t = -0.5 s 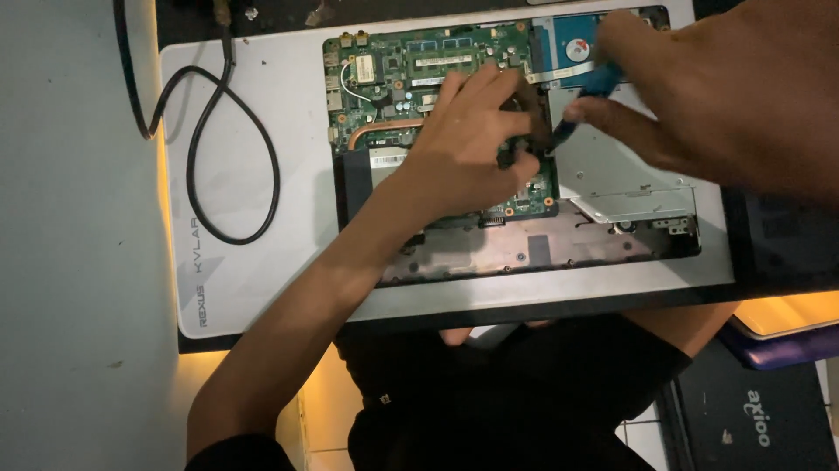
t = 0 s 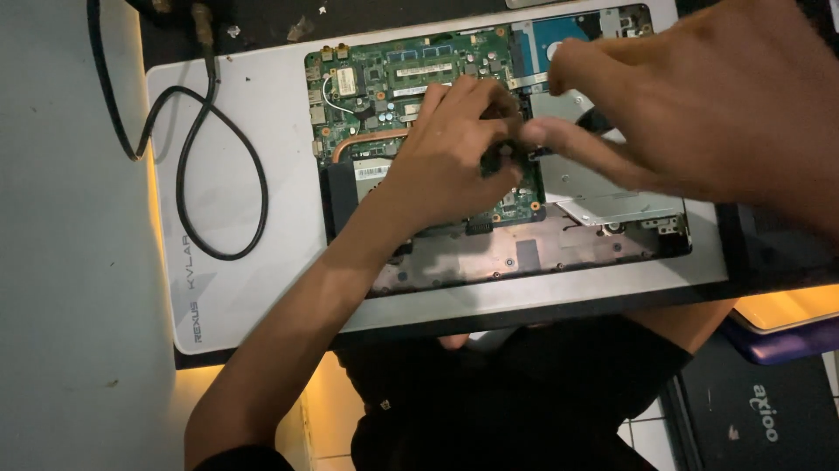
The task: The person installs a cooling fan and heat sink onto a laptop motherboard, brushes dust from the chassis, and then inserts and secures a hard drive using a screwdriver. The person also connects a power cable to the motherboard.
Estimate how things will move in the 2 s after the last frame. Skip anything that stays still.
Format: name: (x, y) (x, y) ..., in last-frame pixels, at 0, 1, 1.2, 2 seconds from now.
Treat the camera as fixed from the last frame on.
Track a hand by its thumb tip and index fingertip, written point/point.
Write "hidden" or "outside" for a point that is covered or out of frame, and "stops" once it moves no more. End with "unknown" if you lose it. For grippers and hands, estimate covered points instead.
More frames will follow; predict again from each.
blue and black screwdriver: (587, 118) (568, 132) (588, 119) (583, 120)
right hand: (546, 141)/(588, 85) (566, 101)/(636, 104) (578, 147)/(602, 78) (610, 133)/(595, 98)

